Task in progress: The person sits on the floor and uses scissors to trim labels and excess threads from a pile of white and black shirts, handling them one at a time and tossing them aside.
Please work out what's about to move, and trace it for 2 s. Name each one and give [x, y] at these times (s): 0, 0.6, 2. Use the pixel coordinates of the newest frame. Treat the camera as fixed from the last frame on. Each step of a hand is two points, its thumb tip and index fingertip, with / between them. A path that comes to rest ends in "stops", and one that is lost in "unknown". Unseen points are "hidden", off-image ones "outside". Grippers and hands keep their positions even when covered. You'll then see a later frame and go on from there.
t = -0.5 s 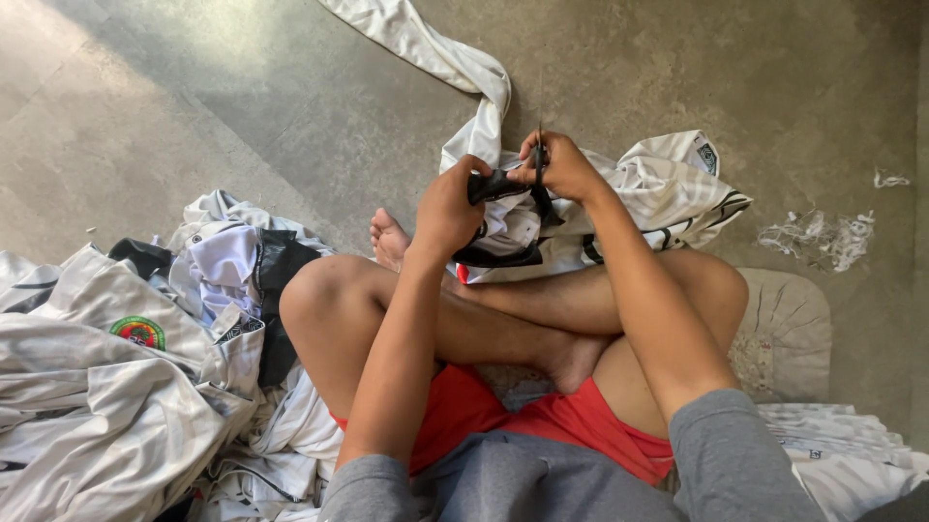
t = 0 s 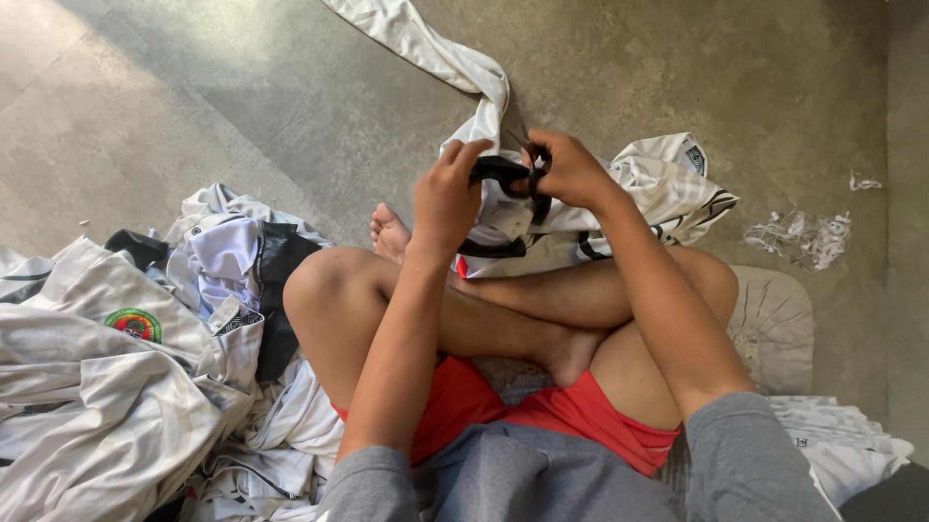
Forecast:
white shirt with black collar: [552, 215] [534, 202] [551, 197]
scissors: [536, 165] [577, 141] [631, 132]
left hand: [467, 177]/[489, 145] [438, 165]/[420, 164] [439, 171]/[430, 172]
right hand: [507, 189]/[525, 166] [556, 138]/[579, 139] [610, 153]/[627, 149]

